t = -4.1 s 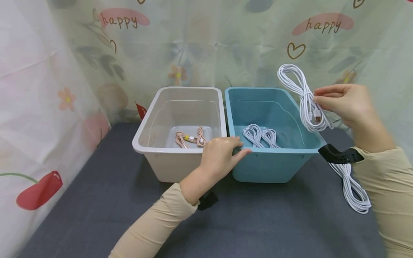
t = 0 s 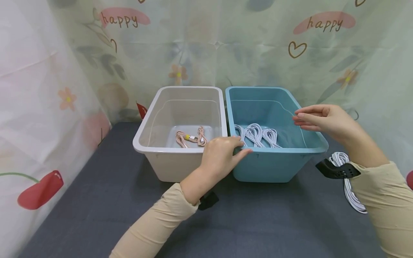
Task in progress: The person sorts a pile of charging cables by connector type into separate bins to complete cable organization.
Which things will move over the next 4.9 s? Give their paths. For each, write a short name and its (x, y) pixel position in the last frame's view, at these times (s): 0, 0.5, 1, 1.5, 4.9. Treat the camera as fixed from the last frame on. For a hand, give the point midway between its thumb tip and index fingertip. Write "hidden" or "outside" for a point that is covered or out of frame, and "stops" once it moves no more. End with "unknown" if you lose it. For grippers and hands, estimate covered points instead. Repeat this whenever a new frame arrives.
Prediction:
right hand: (294, 116) (327, 133) unknown

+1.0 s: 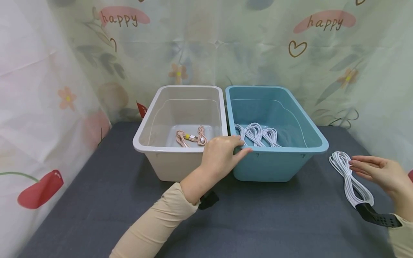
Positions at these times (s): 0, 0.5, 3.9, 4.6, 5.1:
coiled white charging cable: (350, 179) (350, 179) hidden (304, 104) (289, 102)

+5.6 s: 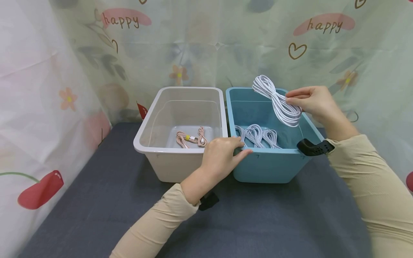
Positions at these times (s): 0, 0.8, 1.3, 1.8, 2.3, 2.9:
coiled white charging cable: (277, 101) (264, 103) (261, 107) (260, 108) (258, 135) (258, 135)
right hand: (280, 99) (268, 101) (266, 105) (265, 106) (264, 105) (265, 97)

